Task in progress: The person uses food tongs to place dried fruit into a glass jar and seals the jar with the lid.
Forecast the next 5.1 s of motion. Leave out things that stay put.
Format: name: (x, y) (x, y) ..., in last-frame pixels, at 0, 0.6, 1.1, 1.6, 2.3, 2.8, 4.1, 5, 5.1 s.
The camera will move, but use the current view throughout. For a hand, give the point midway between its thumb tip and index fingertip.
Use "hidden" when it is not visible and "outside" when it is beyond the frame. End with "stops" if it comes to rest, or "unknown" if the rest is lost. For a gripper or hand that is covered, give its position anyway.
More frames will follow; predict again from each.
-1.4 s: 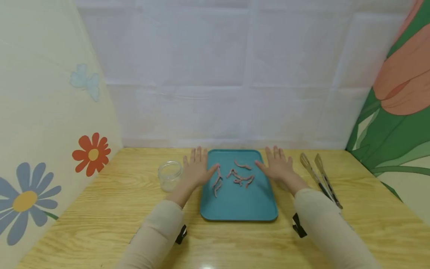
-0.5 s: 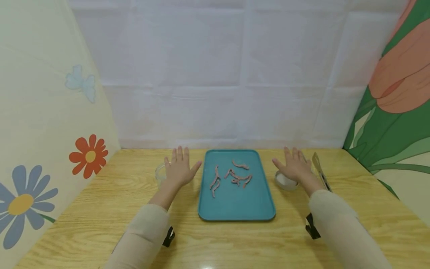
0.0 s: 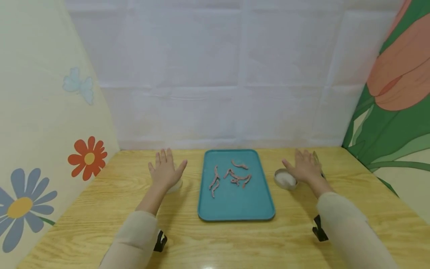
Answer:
metal food tongs: (318, 163) (318, 163) (318, 163) (318, 163) (305, 170) (305, 172) (297, 172) (279, 161) (274, 158)
left hand: (170, 154) (157, 157) (152, 159) (157, 169) (158, 171) (159, 172) unknown
right hand: (283, 154) (297, 159) (301, 165) (305, 178) (309, 183) (310, 185) (311, 184) (311, 180) (309, 178)

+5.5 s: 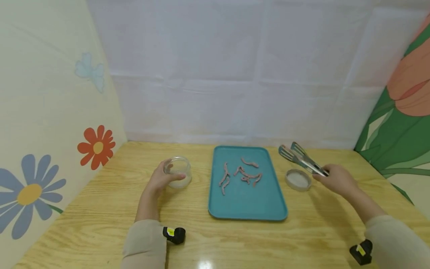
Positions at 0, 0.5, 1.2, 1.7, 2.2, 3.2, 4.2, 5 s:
metal food tongs: (306, 161) (288, 167) (275, 175) (270, 182) (269, 184) (269, 184) (260, 158) (222, 152)
pink dried fruit strip: (246, 180) (246, 180) (246, 180) (246, 180) (248, 179) (248, 177) (238, 149) (200, 143)
right hand: (308, 176) (291, 179) (280, 188) (277, 194) (278, 196) (278, 195) (268, 173) (230, 166)

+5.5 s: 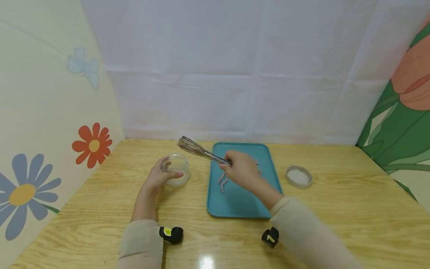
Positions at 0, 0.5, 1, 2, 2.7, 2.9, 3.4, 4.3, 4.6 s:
metal food tongs: (206, 153) (198, 160) (197, 161) (201, 155) (219, 144) (226, 141) (248, 141) (265, 152) (267, 157)
pink dried fruit strip: (185, 145) (179, 153) (178, 156) hidden hidden hidden hidden hidden hidden
right hand: (214, 167) (205, 172) (203, 173) (208, 166) (224, 158) (231, 155) (252, 156) (271, 165) (274, 170)

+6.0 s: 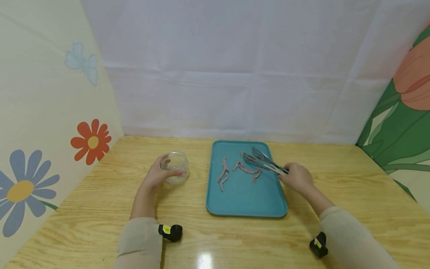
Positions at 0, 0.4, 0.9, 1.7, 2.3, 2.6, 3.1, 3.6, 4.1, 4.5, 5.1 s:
metal food tongs: (267, 163) (266, 164) (264, 165) (267, 163) (267, 155) (266, 152) (257, 149) (240, 146) (224, 148) (210, 153) (200, 162)
pink dried fruit strip: (249, 158) (249, 158) (249, 158) (250, 156) (248, 145) (245, 140) (235, 135) (216, 131) (199, 134) (185, 140) (175, 150)
right hand: (274, 174) (273, 176) (273, 177) (274, 176) (273, 169) (272, 167) (263, 164) (246, 161) (231, 163) (217, 168) (208, 175)

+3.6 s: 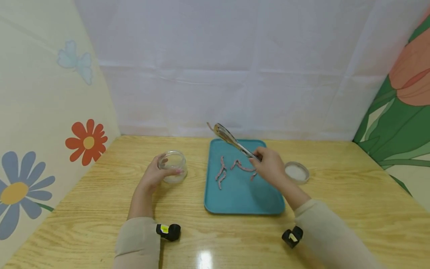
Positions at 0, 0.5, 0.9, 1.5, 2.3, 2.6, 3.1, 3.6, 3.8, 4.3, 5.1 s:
metal food tongs: (237, 144) (221, 147) (208, 152) (198, 161) (197, 164) (196, 163) (196, 161) (199, 157) (203, 154) (216, 148) (239, 146)
pink dried fruit strip: (214, 130) (196, 132) (182, 139) (172, 149) (172, 155) (172, 156) hidden hidden hidden hidden hidden
right hand: (243, 160) (228, 162) (215, 167) (205, 174) (205, 177) (205, 177) (203, 175) (206, 173) (210, 169) (222, 164) (245, 161)

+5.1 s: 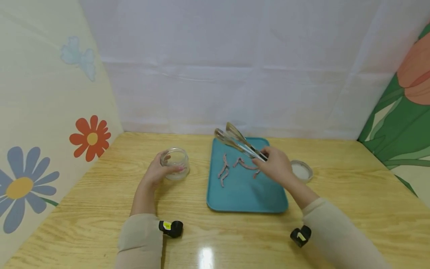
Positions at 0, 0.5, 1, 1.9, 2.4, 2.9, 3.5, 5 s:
metal food tongs: (242, 144) (260, 151) (267, 161) (268, 168) (268, 169) (270, 169) (273, 163) (259, 140)
pink dried fruit strip: (248, 167) (248, 167) (248, 167) (248, 167) (251, 164) (252, 163) (255, 155) (239, 127)
right hand: (248, 159) (267, 165) (274, 173) (276, 178) (276, 179) (278, 180) (279, 175) (264, 152)

